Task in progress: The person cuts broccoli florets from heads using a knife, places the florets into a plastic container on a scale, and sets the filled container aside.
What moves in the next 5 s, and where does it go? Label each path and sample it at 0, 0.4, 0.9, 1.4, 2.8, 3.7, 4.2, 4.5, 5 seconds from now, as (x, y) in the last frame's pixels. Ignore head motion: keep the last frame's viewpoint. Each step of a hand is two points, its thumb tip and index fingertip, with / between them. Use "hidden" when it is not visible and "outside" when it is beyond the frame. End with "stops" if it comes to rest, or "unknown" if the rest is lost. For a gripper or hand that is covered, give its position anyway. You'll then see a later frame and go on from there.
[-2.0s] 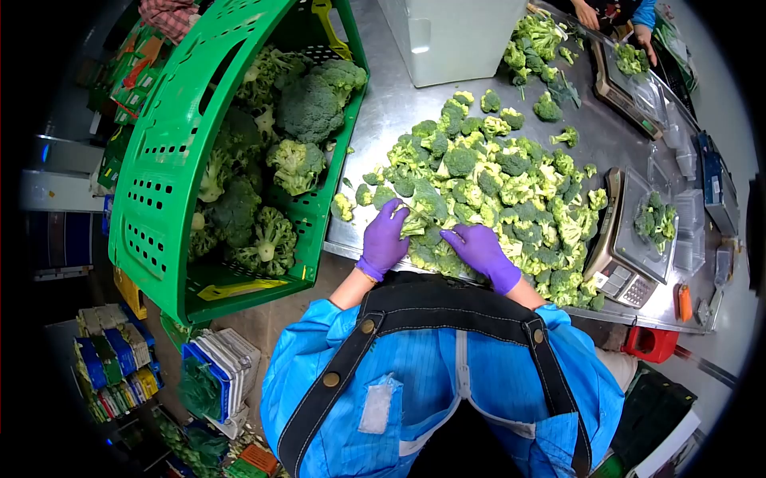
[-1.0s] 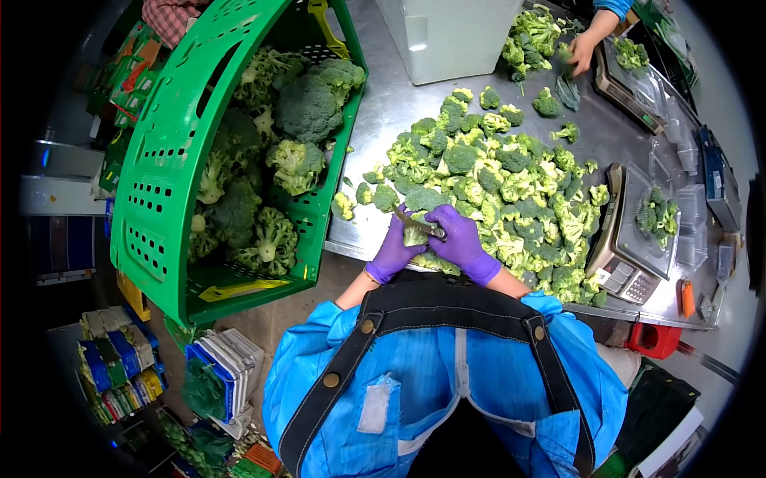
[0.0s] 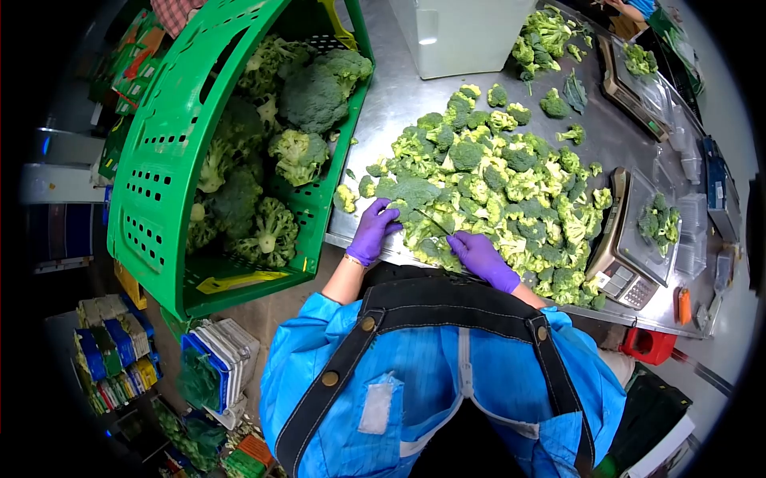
curved knife with wooden handle: (438, 225) (433, 224) (429, 232) (428, 216) (470, 203) (490, 194) (479, 196) (531, 194) (512, 194)
partly cut broccoli stalk: (412, 201) (410, 200) (412, 201) (412, 198) (355, 211) hidden hidden hidden hidden
left hand: (397, 212)/(396, 203) (392, 216)/(392, 205) (391, 216)/(390, 203) (398, 207)/(392, 192) (341, 215)/(327, 197) (420, 186)/(416, 179) (432, 194)/(418, 170) (480, 188)/(480, 169) (335, 114)/(299, 82)
right hand: (449, 240)/(452, 244) (445, 237)/(451, 244) (434, 236)/(440, 243) (432, 222)/(444, 222) (480, 213)/(488, 223) (488, 216)/(481, 224) (475, 215)/(469, 221) (512, 207)/(501, 200) (498, 213)/(488, 211)

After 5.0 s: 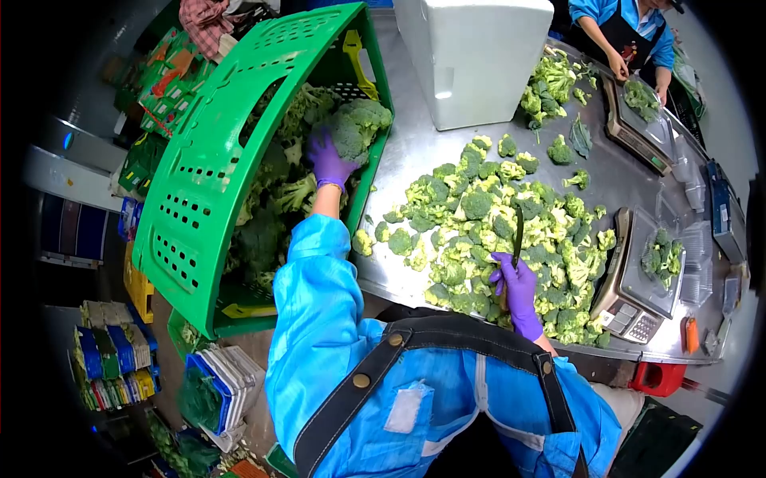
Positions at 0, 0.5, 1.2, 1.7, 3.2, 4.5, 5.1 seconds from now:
curved knife with wooden handle: (517, 241) (496, 224) (494, 241) (474, 260) (482, 270) (463, 260) (473, 261)
large broccoli head: (341, 139) (390, 192) (440, 233) (440, 223) (438, 232) (435, 231) (429, 227)
left hand: (357, 162)/(325, 129) (349, 184)/(367, 167) (405, 242)/(434, 275) (420, 250)/(430, 254) (428, 256)/(433, 250) (435, 270)/(432, 255) (426, 265)/(427, 254)
right hand: (504, 259)/(495, 257) (481, 249)/(479, 232) (463, 253)/(475, 247) (474, 276)/(480, 272) (478, 276)/(486, 273) (473, 270)/(476, 267) (454, 247)/(455, 246)

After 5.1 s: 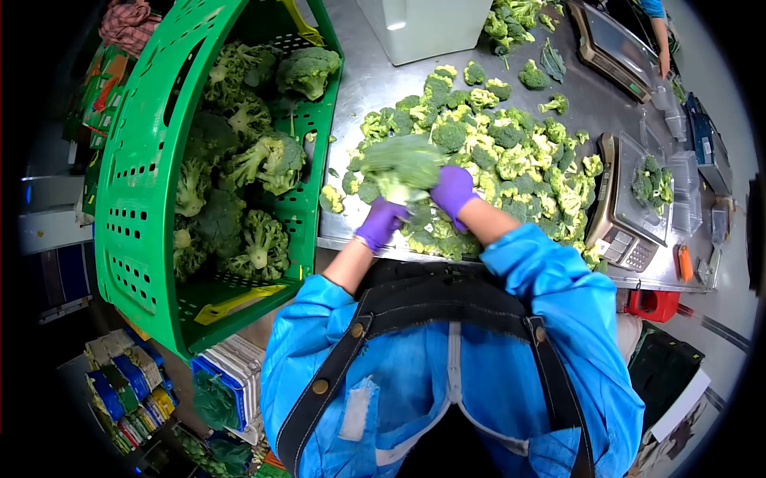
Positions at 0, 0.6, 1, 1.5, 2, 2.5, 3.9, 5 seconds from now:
curved knife with wooden handle: (456, 201) (468, 201) (422, 202) (450, 183) (432, 197) (446, 224) (466, 154) (491, 180)
large broccoli head: (401, 170) (382, 175) (413, 190) (398, 224) (362, 272) hidden hidden hidden
cut broccoli crown: hidden (418, 132) (418, 132) (418, 132) (418, 132) (418, 132) (421, 173) (454, 179)
left hand: (405, 212)/(403, 199) (384, 213)/(379, 195) (407, 235)/(404, 203) (389, 251)/(383, 221) (340, 291)/(346, 262) (334, 266)/(331, 262) (425, 206)/(397, 151) (381, 175)/(386, 173)
right hand: (432, 187)/(433, 187) (469, 209)/(468, 199) (448, 213)/(447, 201) (459, 208)/(457, 208) (442, 222)/(439, 214) (442, 238)/(442, 231) (435, 187)/(446, 159) (481, 181)/(460, 174)

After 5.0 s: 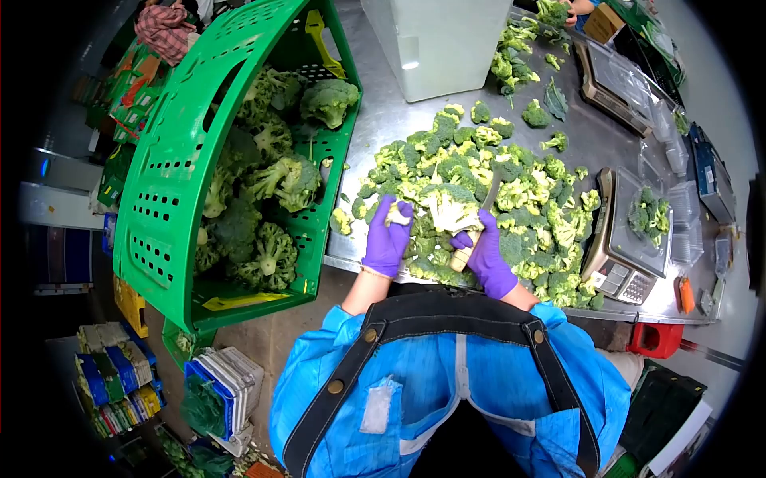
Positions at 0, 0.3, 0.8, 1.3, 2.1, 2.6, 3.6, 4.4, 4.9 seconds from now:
curved knife with wooden handle: (485, 209) (471, 204) (442, 200) (440, 192) (418, 234) (426, 243) (474, 196) (425, 217) (415, 223)
cut broccoli crown: (452, 208) (441, 230) (424, 209) (420, 205) (416, 218) (416, 223) (434, 232) (423, 223) (421, 237)
left hand: (387, 200)/(391, 199) (433, 225)/(434, 199) (400, 200)/(421, 198) (411, 205)/(409, 191) (414, 248)/(419, 207) (413, 254)/(417, 215) (427, 266)/(434, 218) (414, 218)/(428, 204) (401, 222)/(414, 208)
right hand: (475, 210)/(458, 203) (466, 206)/(452, 212) (443, 222)/(447, 227) (444, 212)/(445, 221) (437, 250)/(454, 250) (428, 252)/(445, 253) (456, 215)/(459, 196) (440, 235)/(449, 235) (433, 237)/(443, 235)

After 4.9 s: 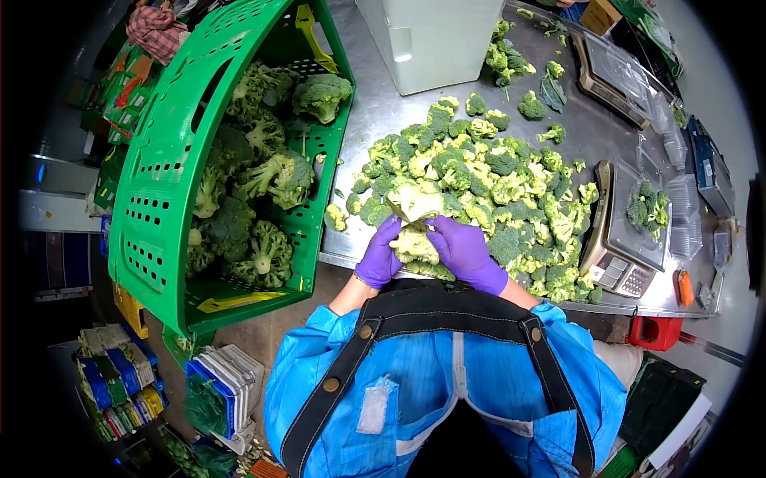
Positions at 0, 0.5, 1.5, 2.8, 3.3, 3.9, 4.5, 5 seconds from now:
curved knife with wooden handle: (409, 219) (417, 226) (464, 199) (423, 243) (465, 201) (449, 208) (467, 194) (462, 194)
round broccoli head: (321, 97) (321, 97) (321, 97) (321, 97) (321, 97) (319, 94) (340, 116) (410, 208)
cut broccoli crown: (415, 233) (414, 235) (426, 229) (402, 219) (436, 208) hidden hidden hidden
left hand: (395, 218)/(408, 203) (399, 228)/(407, 204) (407, 212)/(427, 204) (390, 226)/(389, 181) (407, 204)/(404, 186) (337, 127)/(311, 103) (314, 133)/(302, 117) (375, 169)/(390, 148)
right hand: (427, 233)/(438, 230) (425, 238)/(438, 233) (468, 198)/(458, 225) (425, 246)/(438, 252) (468, 210)/(452, 230) (444, 230)/(442, 242) (455, 214)/(448, 218) (445, 244)/(449, 186)

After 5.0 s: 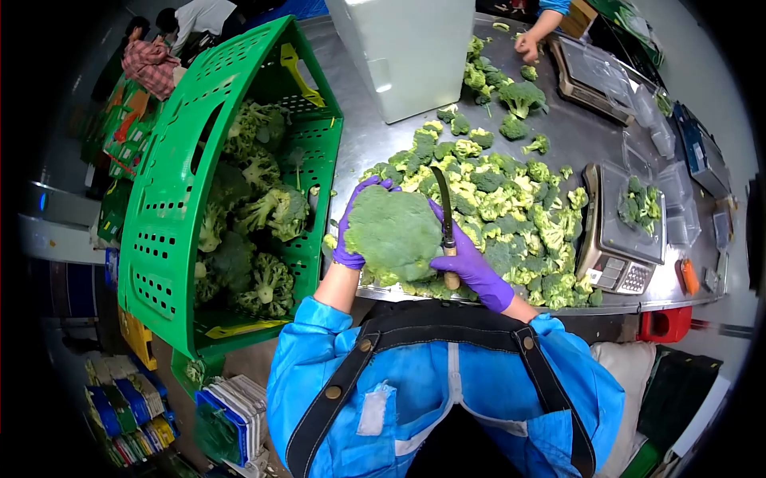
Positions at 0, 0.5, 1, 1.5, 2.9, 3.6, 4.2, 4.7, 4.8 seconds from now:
curved knife with wooden handle: (445, 215) (451, 218) (470, 214) (474, 222) (465, 244) (450, 235) (457, 237) (434, 239) (432, 239)
round broccoli head: (394, 233) (384, 253) (403, 247) (409, 197) (439, 201) (427, 202) (415, 212) (402, 221) (402, 222)
left hand: (361, 199)/(374, 178) (359, 246)/(371, 225) (390, 245)/(391, 219) (405, 228)/(401, 217) (435, 240)/(409, 218) (427, 245)/(399, 213) (410, 247)/(407, 225) (390, 257)/(388, 218) (389, 257)/(387, 222)
right hand: (433, 264)/(433, 208) (430, 256)/(428, 212) (444, 271)/(440, 200) (470, 237)/(474, 216) (463, 255)/(469, 241) (449, 249)/(461, 244) (460, 249)/(469, 248) (451, 258)/(461, 251) (452, 259)/(461, 251)

